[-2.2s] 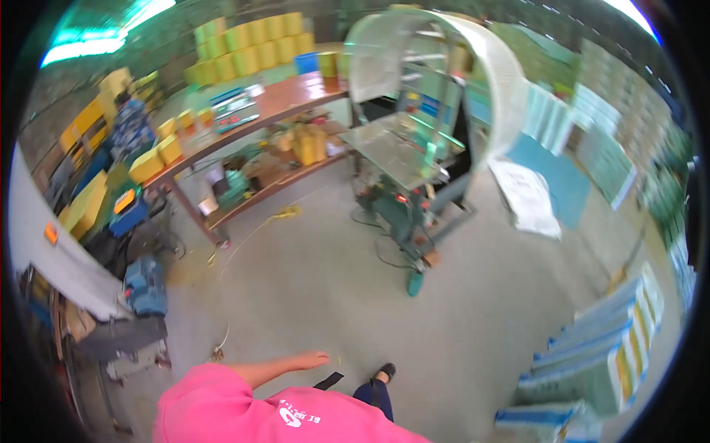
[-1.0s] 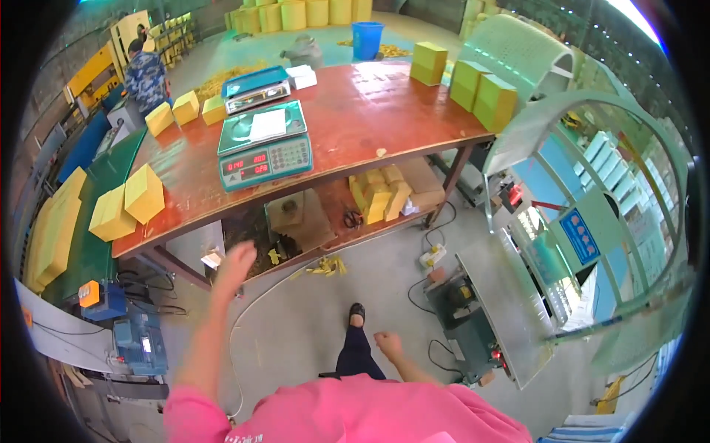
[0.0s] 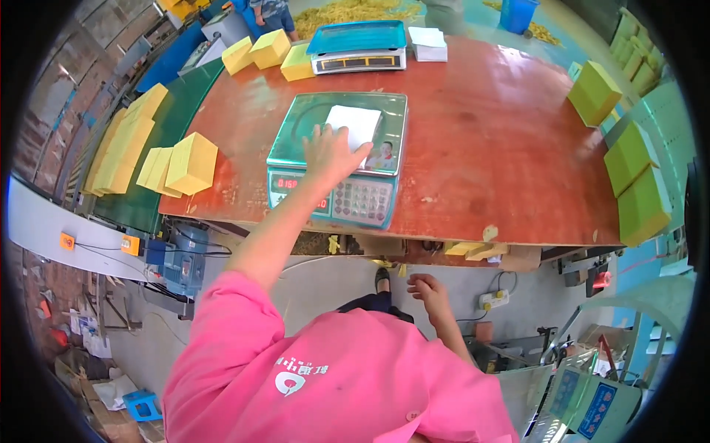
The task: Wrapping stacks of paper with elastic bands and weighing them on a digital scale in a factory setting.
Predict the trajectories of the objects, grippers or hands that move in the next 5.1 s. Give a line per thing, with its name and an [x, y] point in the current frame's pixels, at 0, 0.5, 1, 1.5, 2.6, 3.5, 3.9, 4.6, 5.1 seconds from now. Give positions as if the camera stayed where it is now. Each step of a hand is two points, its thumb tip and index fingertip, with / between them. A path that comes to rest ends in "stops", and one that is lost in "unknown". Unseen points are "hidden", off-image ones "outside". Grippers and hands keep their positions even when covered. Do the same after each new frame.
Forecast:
yellow paper stack: [645, 207] [645, 207] [645, 207] [645, 207] [645, 207] [636, 222] [566, 214] [539, 199] [510, 205]
white paper sheet: [353, 128] [353, 131] [337, 130] [342, 118] [660, 193] [638, 218] [577, 189] [489, 162] [447, 170]
white paper sheet: hidden hidden [358, 139] [379, 143] [595, 251] [591, 267] [537, 307] [562, 288] [542, 245]
left hand: [366, 149]/[343, 132] [368, 141]/[347, 132] [345, 138]/[338, 141] [344, 138]/[341, 145] [666, 182]/[667, 177] [648, 222]/[648, 227] [585, 190]/[600, 199] [508, 163]/[504, 138] [459, 151]/[471, 159]
right hand: [419, 283]/[412, 279] [410, 228]/[400, 221] [410, 180]/[398, 174] [389, 150]/[389, 143] [598, 260]/[601, 253] [591, 272]/[593, 268] [553, 296]/[543, 289] [571, 281]/[561, 276] [549, 257]/[542, 243]

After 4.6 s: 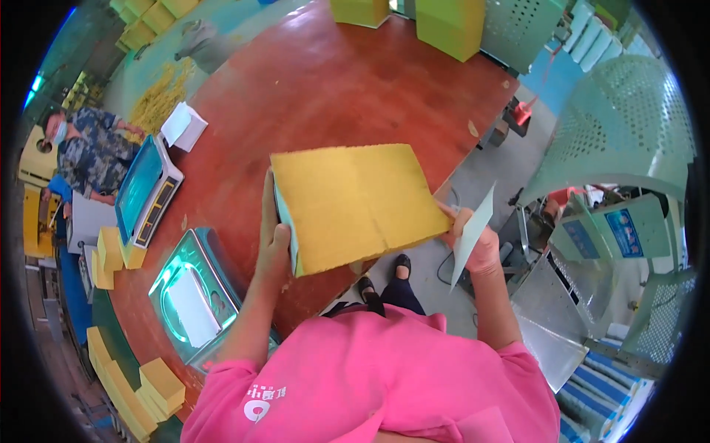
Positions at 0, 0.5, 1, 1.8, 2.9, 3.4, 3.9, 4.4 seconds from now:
yellow paper stack: [357, 206] [349, 218] [346, 220] [348, 217] [458, 294] [547, 340] [549, 337] [578, 325]
white paper sheet: [284, 221] [272, 248] hidden hidden hidden hidden hidden hidden
white paper sheet: [473, 236] [422, 197] [412, 194] [419, 206] hidden hidden [557, 375] hidden
left hand: [291, 218]/[277, 177] [259, 230]/[280, 214] [263, 239]/[280, 221] [267, 236]/[283, 220] [409, 264]/[419, 261] [538, 314]/[533, 313] [545, 312]/[538, 314] [559, 319]/[561, 307]
right hand: [475, 228]/[460, 231] [437, 209]/[419, 200] [426, 215]/[415, 190] [422, 192]/[409, 192] [523, 320]/[517, 303] [574, 360]/[571, 350] [574, 357]/[573, 348] [587, 357]/[593, 349]

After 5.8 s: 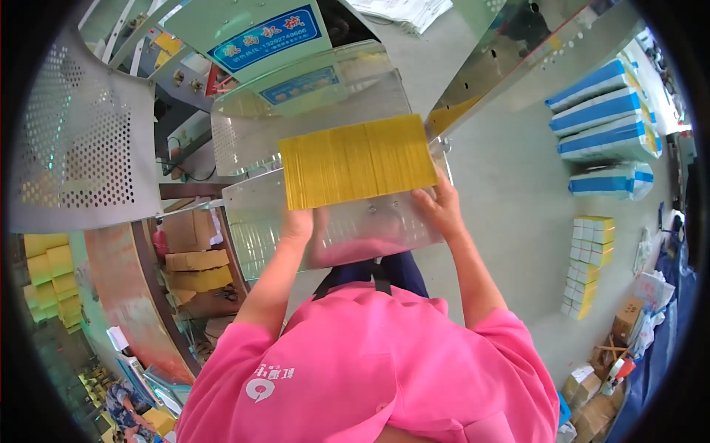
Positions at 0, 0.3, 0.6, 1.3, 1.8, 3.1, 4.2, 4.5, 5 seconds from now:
yellow paper stack: [357, 162] [337, 191] [341, 193] [343, 193] [344, 197] [340, 143] [343, 139] [336, 146] [332, 187]
left hand: [296, 182]/[303, 171] [264, 197]/[289, 191] [273, 204]/[295, 208] [276, 204]/[293, 205] [271, 209]/[289, 204] [283, 155]/[294, 144] [291, 148]/[305, 139] [286, 160]/[296, 150] [261, 205]/[275, 200]
right hand: [421, 190]/[430, 157] [397, 179]/[403, 157] [408, 170]/[399, 176] [409, 181]/[401, 177] [412, 171]/[402, 171] [393, 119]/[382, 109] [393, 123]/[388, 123] [396, 120]/[397, 117] [399, 158]/[396, 159]

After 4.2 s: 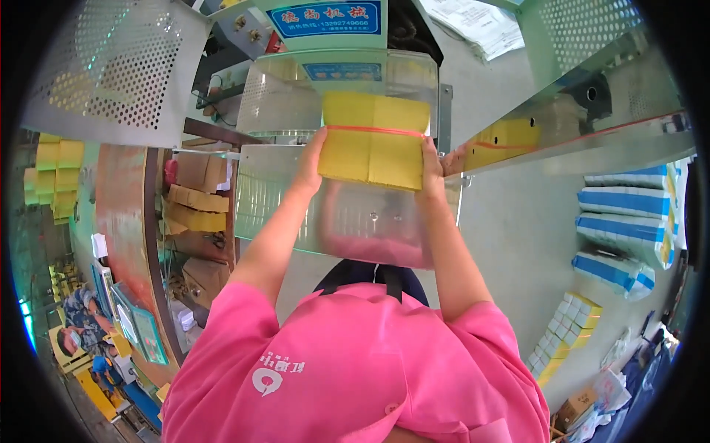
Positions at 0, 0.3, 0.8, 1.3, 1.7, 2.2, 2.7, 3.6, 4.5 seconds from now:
yellow paper stack: [374, 140] [365, 143] [346, 181] [343, 180] [342, 187] [344, 186] [344, 184] [330, 196] [453, 364]
left hand: [321, 131]/[337, 126] [312, 140]/[326, 133] [274, 173]/[289, 173] [287, 152]/[313, 152] [287, 152]/[314, 153] [287, 154]/[316, 155] [279, 158]/[305, 154] [269, 183]/[277, 153] [464, 355]/[474, 335]
right hand: [428, 141]/[423, 139] [430, 140]/[434, 136] [419, 178]/[416, 178] [407, 181]/[404, 178] [406, 197]/[404, 191] [403, 198]/[402, 193] [409, 183]/[403, 169] [375, 208]/[384, 175] [448, 369]/[452, 354]

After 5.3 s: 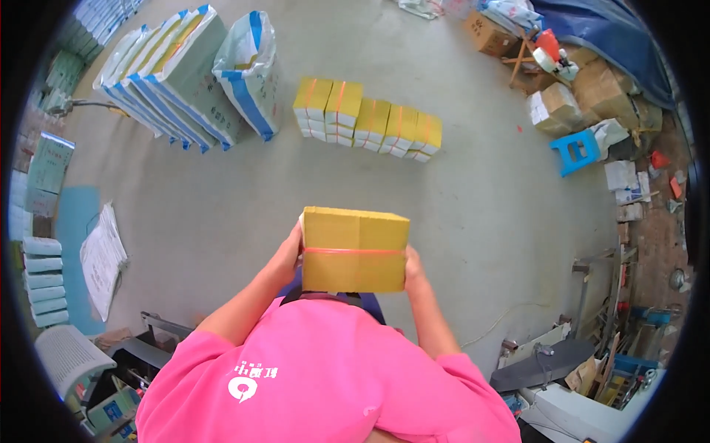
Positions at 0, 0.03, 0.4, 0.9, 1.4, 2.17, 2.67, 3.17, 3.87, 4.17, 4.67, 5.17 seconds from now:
yellow paper stack: [354, 250] [356, 239] [377, 152] [391, 118] [376, 114] [376, 108] hidden hidden hidden hidden hidden hidden
white paper sheet: [302, 226] [303, 216] [329, 149] [367, 139] [361, 138] hidden hidden hidden hidden hidden hidden hidden
white paper sheet: hidden hidden hidden [401, 107] [377, 103] hidden hidden hidden hidden hidden hidden hidden
left hand: [301, 224]/[316, 228] [304, 214]/[317, 219] [336, 146]/[351, 148] [370, 132]/[379, 132] [366, 132]/[371, 132] [346, 248]/[340, 260] [319, 350]/[318, 347] [418, 373]/[420, 364] outside outside outside outside
right hand: [399, 240]/[386, 240] [401, 228]/[388, 229] [414, 134]/[402, 145] [398, 100]/[399, 113] [376, 99]/[377, 108] [413, 165]/[411, 163] [318, 232]/[317, 230] [243, 337]/[246, 333] outside outside outside outside

